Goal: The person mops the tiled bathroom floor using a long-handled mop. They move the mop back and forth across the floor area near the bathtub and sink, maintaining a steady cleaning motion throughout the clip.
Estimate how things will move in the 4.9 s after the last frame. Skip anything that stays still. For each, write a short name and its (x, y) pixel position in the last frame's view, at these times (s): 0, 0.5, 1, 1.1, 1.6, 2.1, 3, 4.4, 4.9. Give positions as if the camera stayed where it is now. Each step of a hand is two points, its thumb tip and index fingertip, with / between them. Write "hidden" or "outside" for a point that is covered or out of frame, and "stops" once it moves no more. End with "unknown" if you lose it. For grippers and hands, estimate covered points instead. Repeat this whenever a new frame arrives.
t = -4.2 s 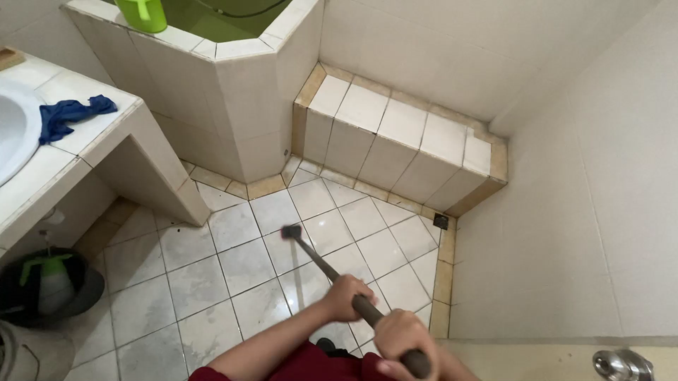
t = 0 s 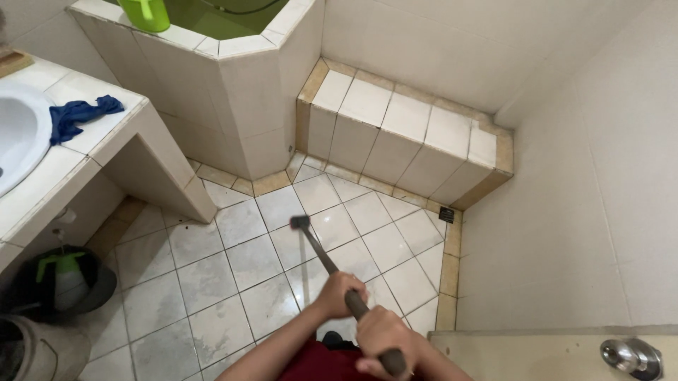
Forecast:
long-handled scrub mop: (329, 266) (334, 277) (339, 279) (336, 272) (340, 273) (346, 272) (356, 278) (347, 263) (347, 280)
left hand: (365, 300)/(362, 306) (374, 317)/(376, 319) (391, 311)/(370, 320) (381, 303)/(361, 311) (382, 312)/(368, 319) (389, 308)/(373, 316) (401, 319)/(382, 325) (383, 299)/(368, 305) (392, 322)/(385, 330)
right hand: (357, 363)/(383, 360) outside/(403, 358) outside (378, 380)/(406, 372) outside outside outside/(417, 374) (370, 358)/(394, 364) (402, 374)/outside

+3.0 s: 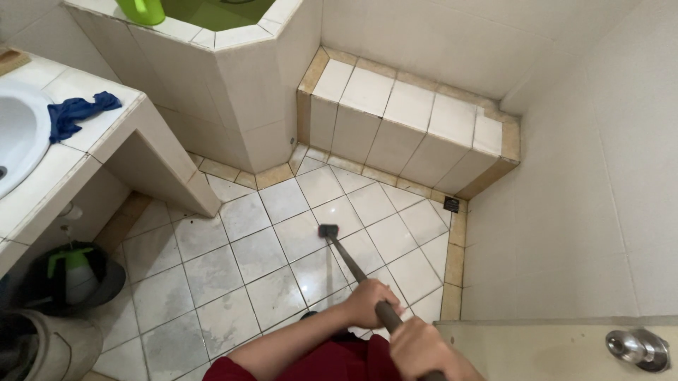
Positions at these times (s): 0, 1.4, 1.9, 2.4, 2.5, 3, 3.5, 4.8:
long-handled scrub mop: (356, 271) (346, 256) (346, 273) (340, 270) (336, 262) (332, 259) (348, 272) (336, 276)
left hand: (402, 311)/(382, 316) (384, 291)/(369, 297) (392, 314)/(386, 322) (393, 303)/(378, 315) (381, 293)/(370, 305) (372, 292)/(366, 301) (398, 306)/(381, 314) (396, 303)/(376, 314)
right hand: (404, 376)/(416, 365) (366, 350)/(391, 356) (400, 366)/(417, 373) (389, 377)/(419, 377) (369, 360)/(400, 366) (347, 350)/(382, 363) (371, 369)/(403, 375) (390, 377)/(425, 376)

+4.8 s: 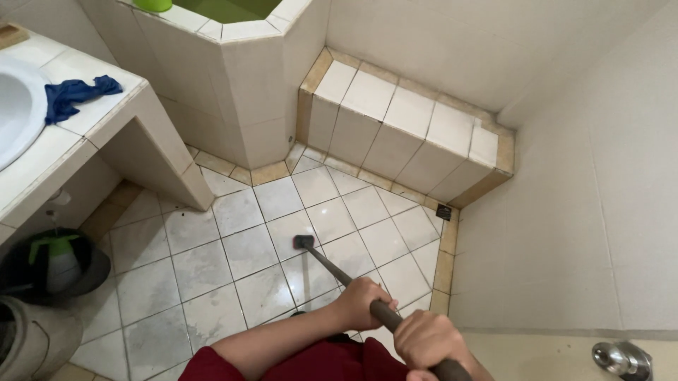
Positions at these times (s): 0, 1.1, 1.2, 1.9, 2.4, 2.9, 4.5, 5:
long-handled scrub mop: (340, 275) (334, 298) (332, 296) (327, 286) (309, 246) (321, 290) (329, 249) (347, 288)
left hand: (395, 305)/(374, 315) (403, 336)/(376, 345) (402, 330)/(386, 343) (391, 311)/(370, 321) (353, 271)/(341, 279) (388, 313)/(367, 323) (362, 286)/(355, 292) (390, 343)/(394, 344)

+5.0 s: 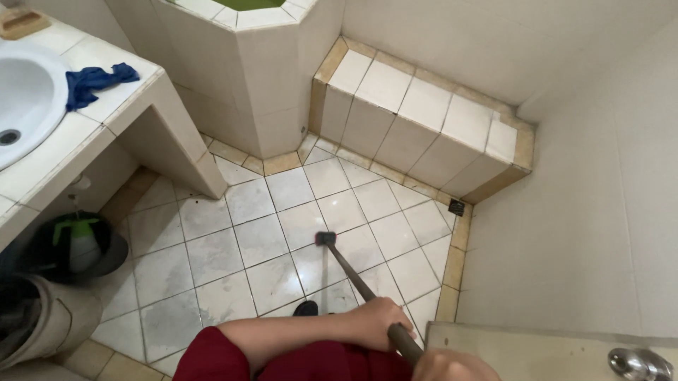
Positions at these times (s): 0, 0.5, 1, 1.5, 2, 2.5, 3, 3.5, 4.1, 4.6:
long-handled scrub mop: (357, 282) (359, 256) (364, 258) (378, 260) (384, 252) (400, 287) (402, 255) (391, 271) (362, 250) (356, 262)
left hand: (399, 338)/(402, 339) (396, 295)/(382, 302) (392, 303)/(393, 309) (410, 305)/(397, 311) (397, 298)/(390, 302) (432, 342)/(411, 343) (410, 294)/(394, 296) (412, 323)/(410, 329) (387, 293)/(378, 300) (383, 312)/(382, 317)

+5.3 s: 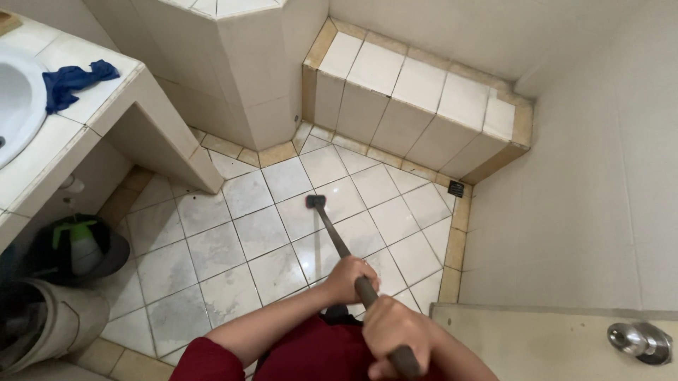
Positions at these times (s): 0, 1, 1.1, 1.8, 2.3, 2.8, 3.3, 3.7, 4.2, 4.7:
long-handled scrub mop: (339, 244) (332, 256) (328, 254) (303, 223) (316, 252) (304, 227) (313, 240) (334, 254) (331, 228) (347, 261)
left hand: (375, 286)/(370, 294) (387, 293)/(368, 300) (383, 289)/(364, 297) (346, 254)/(332, 265) (375, 288)/(366, 297) (353, 256)/(349, 266) (359, 281)/(362, 285) (390, 292)/(369, 302) (370, 264)/(353, 270) (392, 306)/(374, 315)
right hand: (370, 371)/(394, 354) (409, 373)/(416, 368) (396, 373)/(406, 367) (322, 321)/(350, 321) (394, 367)/(413, 360) (342, 318)/(366, 320) (353, 353)/(385, 346) (398, 337)/(424, 343) (344, 332)/(379, 328) unknown

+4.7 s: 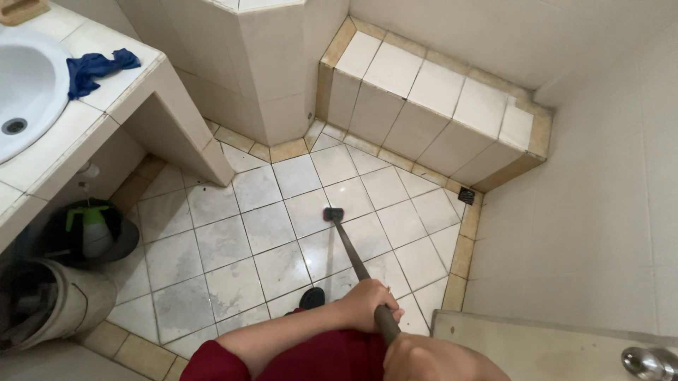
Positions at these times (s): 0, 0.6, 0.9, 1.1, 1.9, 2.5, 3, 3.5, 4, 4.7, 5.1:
long-handled scrub mop: (357, 264) (359, 228) (363, 237) (368, 266) (356, 231) (358, 257) (349, 230) (353, 267) (345, 233) (362, 266) (361, 235)
left hand: (400, 312)/(381, 320) (384, 268)/(370, 274) (391, 281)/(382, 289) (412, 315)/(399, 320) (384, 272)/(367, 277) (404, 303)/(385, 309) (378, 270)/(362, 274) (413, 313)/(386, 317) (383, 269)/(368, 275) (412, 317)/(386, 317) (389, 280)/(374, 284)

